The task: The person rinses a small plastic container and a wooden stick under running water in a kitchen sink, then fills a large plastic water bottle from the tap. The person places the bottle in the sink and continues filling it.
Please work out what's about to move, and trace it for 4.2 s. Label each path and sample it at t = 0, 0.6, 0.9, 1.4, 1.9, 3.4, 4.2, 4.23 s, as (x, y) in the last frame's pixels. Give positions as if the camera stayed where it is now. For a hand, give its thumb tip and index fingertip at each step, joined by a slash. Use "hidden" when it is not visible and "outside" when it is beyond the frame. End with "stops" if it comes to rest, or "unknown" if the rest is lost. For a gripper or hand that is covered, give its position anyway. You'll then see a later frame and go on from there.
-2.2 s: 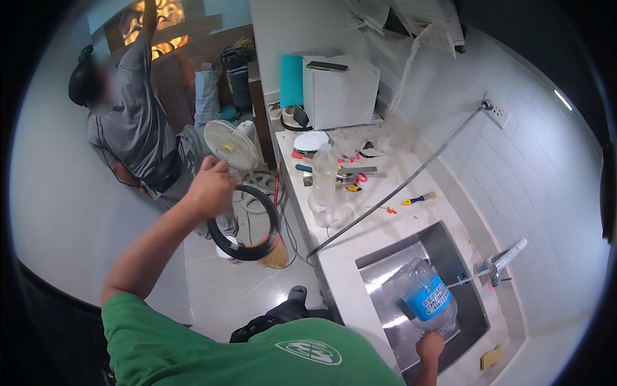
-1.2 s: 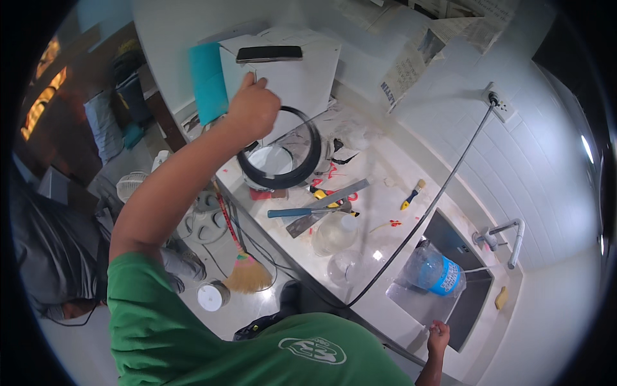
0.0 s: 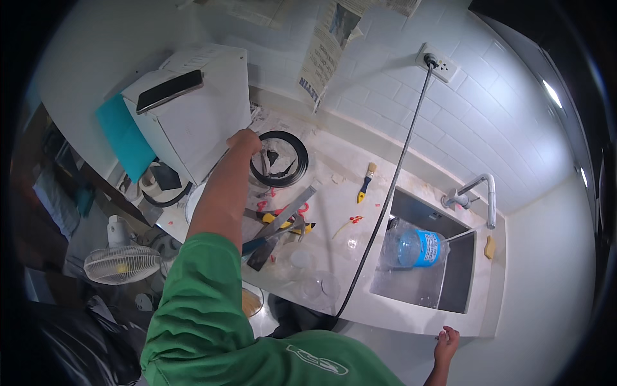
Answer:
small translucent bottle cap: (444, 337) (454, 310) (452, 265) (439, 232) (440, 261) hidden hidden hidden
left hand: (254, 150)/(251, 145) (257, 152)/(245, 144) (268, 143)/(257, 136) (409, 262)/(412, 247) (413, 240)/(404, 226) (454, 236)/(452, 228) (446, 215)/(438, 219) (441, 212)/(433, 218)
right hand: (442, 336)/(444, 331) (450, 307)/(452, 301) (460, 258)/(454, 255) (446, 218)/(440, 226) (440, 254)/(441, 248) (446, 239)/(445, 230) (437, 254)/(427, 260) (437, 254)/(426, 261)

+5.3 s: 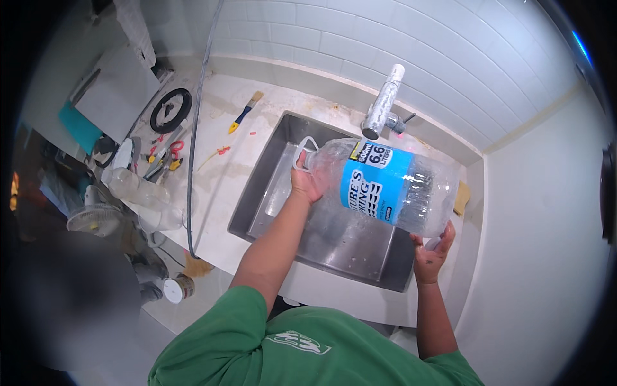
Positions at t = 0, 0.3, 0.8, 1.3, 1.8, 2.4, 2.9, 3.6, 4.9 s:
large clear water bottle with blue label: (381, 185) (365, 191) (354, 190) (349, 185) (347, 183) (348, 185) (347, 186) (347, 183) (337, 194)
left hand: (305, 151)/(329, 148) (314, 134)/(322, 128) (365, 168)/(370, 157) (357, 166)/(360, 151) (358, 161)/(358, 148) (356, 162)/(357, 148) (356, 162)/(356, 148) (355, 159)/(355, 146) (357, 173)/(362, 160)
right hand: (414, 237)/(442, 221) (395, 255)/(402, 246) (408, 222)/(407, 232) (405, 113)/(407, 115) (407, 111)/(404, 118) (407, 112)/(403, 119) (406, 113)/(403, 121) (406, 117)/(406, 120) (402, 119)/(402, 119)

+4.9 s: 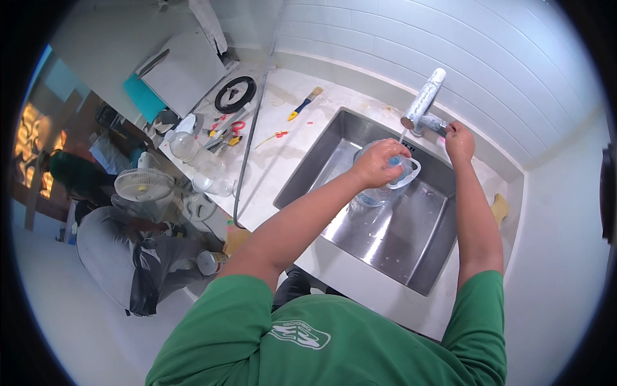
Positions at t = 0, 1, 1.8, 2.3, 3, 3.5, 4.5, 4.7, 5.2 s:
large clear water bottle with blue label: (380, 183) (381, 181) (379, 192) (380, 192) (432, 189) (445, 185) (448, 196) (442, 202) (393, 192)
left hand: (401, 168)/(406, 157) (402, 166)/(407, 157) (395, 163)/(385, 149) (343, 147)/(336, 148) (368, 184)/(378, 188) (390, 185)/(400, 188) (390, 194)/(397, 198) (381, 186)/(393, 193) (344, 147)/(341, 131)
right hand: (450, 127)/(450, 128) (453, 125)/(456, 123) (424, 217)/(422, 215) (440, 229)/(439, 228) (489, 223)/(505, 208) (473, 234)/(503, 210) (489, 241)/(515, 223) (503, 247)/(519, 234) (436, 256)/(441, 249)

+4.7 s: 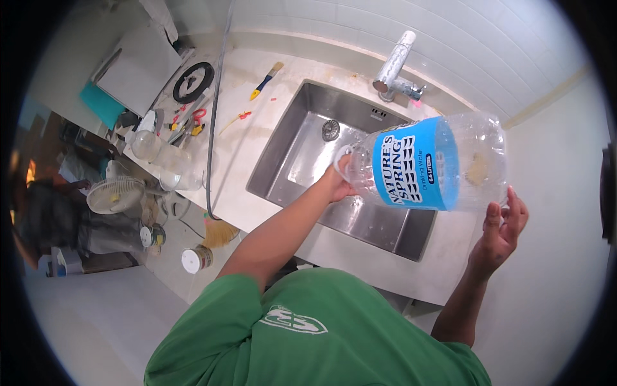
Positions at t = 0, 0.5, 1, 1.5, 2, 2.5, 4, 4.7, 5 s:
large clear water bottle with blue label: (420, 164) (367, 160) (357, 158) (362, 154) (362, 153) (358, 151) (357, 157) (354, 151) (356, 152)
left hand: (353, 155)/(367, 161) (310, 119)/(305, 103) (371, 140)/(361, 113) (376, 134)/(366, 110) (377, 131)/(365, 110) (377, 127)/(365, 106) (373, 135)/(363, 114) (367, 127)/(357, 108) (371, 126)/(359, 107)
right hand: (492, 205)/(507, 190) (420, 219)/(424, 211) (419, 94)/(425, 95) (417, 85)/(421, 92) (421, 88)/(419, 96) (421, 125)/(416, 132) (393, 192)/(390, 193) stops

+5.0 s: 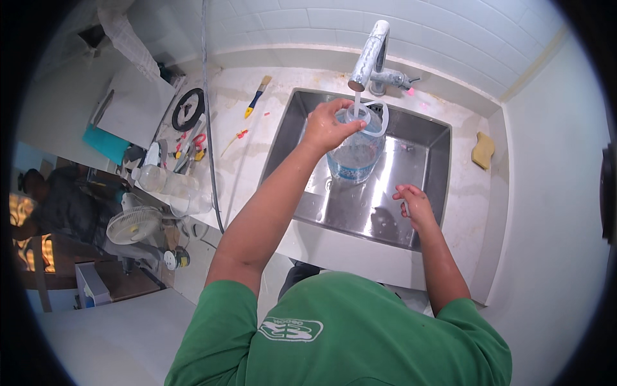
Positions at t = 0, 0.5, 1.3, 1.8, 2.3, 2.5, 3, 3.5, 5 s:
large clear water bottle with blue label: (354, 152) (355, 151) (331, 158) stops
small translucent bottle cap: (405, 207) (407, 208) (403, 209) (348, 190) (310, 196) (299, 191) (291, 192) (284, 193) hidden
left hand: (363, 125)/(349, 107) (359, 126)/(344, 103) (301, 245)/(300, 232) (246, 309)/(249, 311) (243, 311)/(246, 314) (245, 304)/(246, 301) (229, 298)/(232, 302) (226, 300)/(230, 303) (236, 304)/(239, 306)
right hand: (401, 188)/(396, 190) (401, 191)/(399, 190) (394, 213)/(393, 207) (340, 196)/(339, 182) (312, 207)/(306, 188) (304, 202)/(297, 179) (302, 207)/(307, 184) (286, 205)/(282, 186) (286, 209)/(281, 189)

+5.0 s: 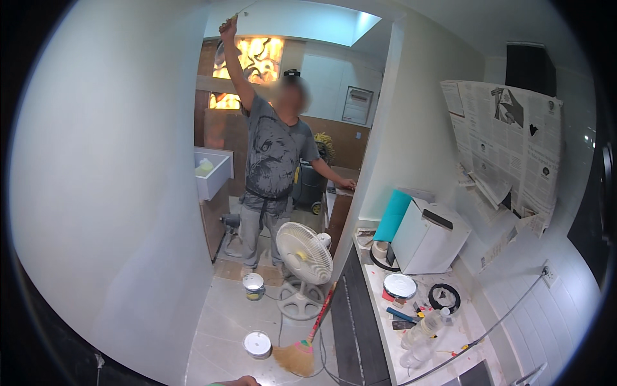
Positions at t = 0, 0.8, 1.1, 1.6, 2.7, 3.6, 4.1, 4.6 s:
left hand: (259, 383)/(256, 384) (259, 377)/(255, 377) (260, 376)/(256, 376) (260, 374)/(256, 374) (255, 385)/(251, 384) (255, 385)/outside (242, 382)/(240, 382) (253, 379)/(250, 379)

